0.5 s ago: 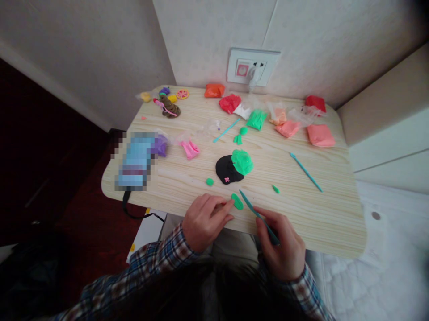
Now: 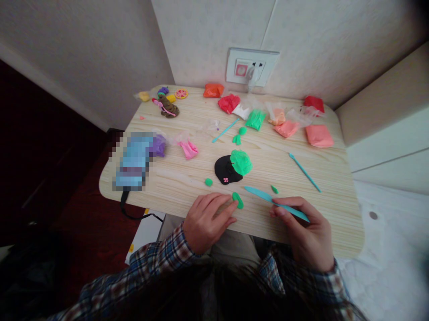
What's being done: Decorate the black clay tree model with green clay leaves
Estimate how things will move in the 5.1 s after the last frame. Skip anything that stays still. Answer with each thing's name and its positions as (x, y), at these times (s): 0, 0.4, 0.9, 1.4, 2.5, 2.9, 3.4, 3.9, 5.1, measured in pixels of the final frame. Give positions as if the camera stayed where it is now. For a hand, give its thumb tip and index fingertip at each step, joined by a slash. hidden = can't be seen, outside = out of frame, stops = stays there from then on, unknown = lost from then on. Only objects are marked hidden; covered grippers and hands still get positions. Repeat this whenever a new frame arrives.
flat green clay leaf: (238, 201) (241, 202) (241, 203) (241, 203) (243, 205) stops
teal plastic clay knife: (277, 203) (279, 200) (277, 199) (273, 198) (276, 202) (278, 204) (278, 205) (277, 208) (300, 208)
left hand: (237, 218)/(239, 203) (235, 220)/(242, 209) (234, 220)/(244, 212) (233, 218)/(242, 212) (234, 219)/(243, 210) (233, 219)/(242, 212) (233, 219)/(242, 212) (232, 221)/(242, 216) (244, 210)/(243, 206)
right hand: (274, 209)/(274, 203) (279, 200)/(279, 200) (277, 194)/(281, 203) (273, 194)/(277, 202) (276, 197)/(281, 206) (276, 198)/(281, 208) (276, 200)/(281, 211) (274, 201)/(280, 212) (305, 203)/(307, 212)

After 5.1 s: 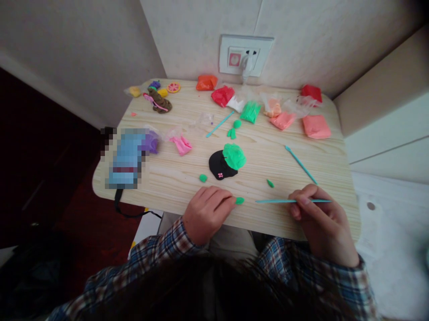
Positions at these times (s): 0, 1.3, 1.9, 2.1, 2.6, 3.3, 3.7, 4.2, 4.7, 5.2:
teal plastic clay knife: (293, 202) (293, 201) (280, 206) (277, 204) (271, 205) stops
left hand: (237, 205)/(237, 201) (240, 208)/(249, 202) (237, 216)/(242, 194) (241, 215)/(244, 192) (235, 215)/(234, 203) (235, 216)/(235, 206) (236, 217)/(237, 207) (236, 219)/(238, 208) stops
right hand: (298, 196)/(300, 205) (298, 196)/(300, 205) (280, 203)/(281, 212) (276, 201)/(277, 210) (271, 201)/(272, 210) (271, 201)/(273, 211) (267, 202)/(270, 210) (269, 202)/(273, 212) stops

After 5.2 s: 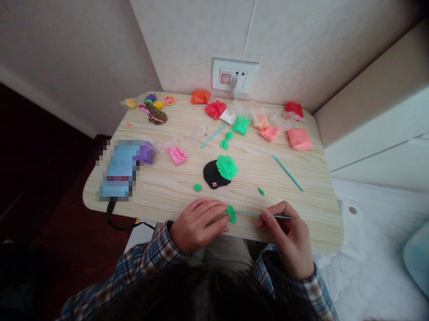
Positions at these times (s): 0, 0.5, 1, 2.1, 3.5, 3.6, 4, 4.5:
teal plastic clay knife: (261, 214) (263, 217) (264, 218) (264, 222) (268, 226) (271, 226) (280, 224) (276, 222)
left hand: (229, 226)/(231, 219) (229, 227)/(231, 219) (229, 227)/(231, 219) (229, 229)/(233, 221) (234, 222)/(237, 214) (234, 223)/(236, 214) (239, 225)/(237, 214) (244, 225)/(234, 215)
right hand: (262, 211)/(265, 220) (263, 214)/(266, 222) (264, 215)/(267, 225) (266, 218)/(269, 228) (268, 222)/(271, 232) (272, 222)/(274, 233) (282, 221)/(284, 231) (277, 218)/(279, 228)

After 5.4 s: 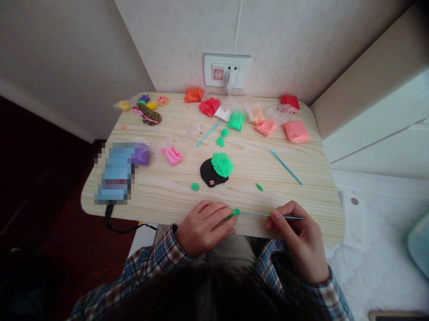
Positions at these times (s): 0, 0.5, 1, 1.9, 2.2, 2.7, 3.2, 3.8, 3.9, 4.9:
teal plastic clay knife: (270, 215) (270, 214) (270, 212) (270, 216) (277, 215) (278, 217) (269, 219) (272, 219) (274, 220) (302, 219)
left hand: (236, 229)/(238, 220) (236, 228)/(238, 220) (231, 223)/(239, 218) (231, 217)/(227, 211) (239, 222)/(228, 209) (241, 222)/(234, 210) (235, 219)/(231, 211) (231, 217)/(232, 210) (233, 219)/(234, 207) (240, 213)/(238, 216)
right hand: (271, 212)/(274, 222) (271, 210)/(275, 220) (271, 208)/(275, 218) (274, 212)/(275, 222) (279, 211)/(282, 223) (280, 212)/(283, 224) (271, 215)/(274, 226) (274, 214)/(276, 226) (275, 215)/(278, 226) (305, 215)/(307, 225)

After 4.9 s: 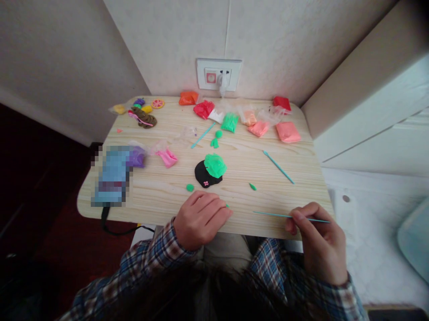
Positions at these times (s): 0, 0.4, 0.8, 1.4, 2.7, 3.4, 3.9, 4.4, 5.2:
flat green clay leaf: (227, 206) (227, 209) (227, 210) (226, 208) (229, 207) (229, 206) (227, 207) (228, 208) (199, 208)
teal plastic clay knife: (292, 217) (285, 217) (280, 218) (267, 224) (260, 223) (264, 224) (274, 209) (278, 200) (253, 195)
left hand: (232, 213)/(230, 215) (227, 215)/(228, 200) (232, 216)/(223, 209) (226, 212)/(222, 207) (233, 209)/(228, 204) (231, 208)/(228, 205) (228, 211)/(225, 205) (226, 209)/(225, 207) (189, 212)/(195, 208)
right hand: (294, 214)/(297, 223) (287, 214)/(290, 223) (281, 214)/(284, 224) (265, 227)/(268, 233) (258, 225)/(256, 231) (262, 229)/(264, 233) (272, 218)/(273, 214) (276, 209)/(277, 199) (207, 206)/(205, 197)

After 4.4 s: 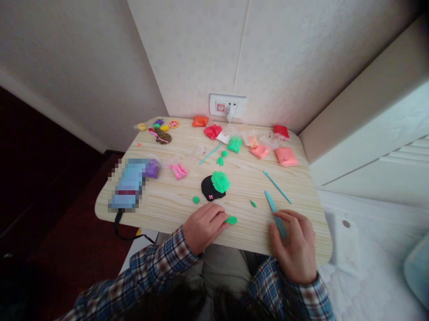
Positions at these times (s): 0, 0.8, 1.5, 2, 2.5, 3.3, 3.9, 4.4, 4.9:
flat green clay leaf: (231, 220) (206, 217) (198, 211) (204, 184) (207, 184) stops
teal plastic clay knife: (276, 217) (253, 210) stops
left hand: (229, 221)/(228, 220) (198, 220)/(203, 217) (199, 215)/(196, 213) (203, 188)/(202, 188) (206, 187)/(204, 188) (207, 188)/(205, 188) (207, 190)/(207, 186) stops
right hand: (275, 225)/(276, 216) (213, 216)/(212, 208) (202, 215)/(209, 206) (233, 214)/(238, 207) (235, 216)/(240, 209) (243, 216)/(247, 210) (252, 216)/(256, 210) (258, 216)/(263, 211) (266, 215)/(270, 210)

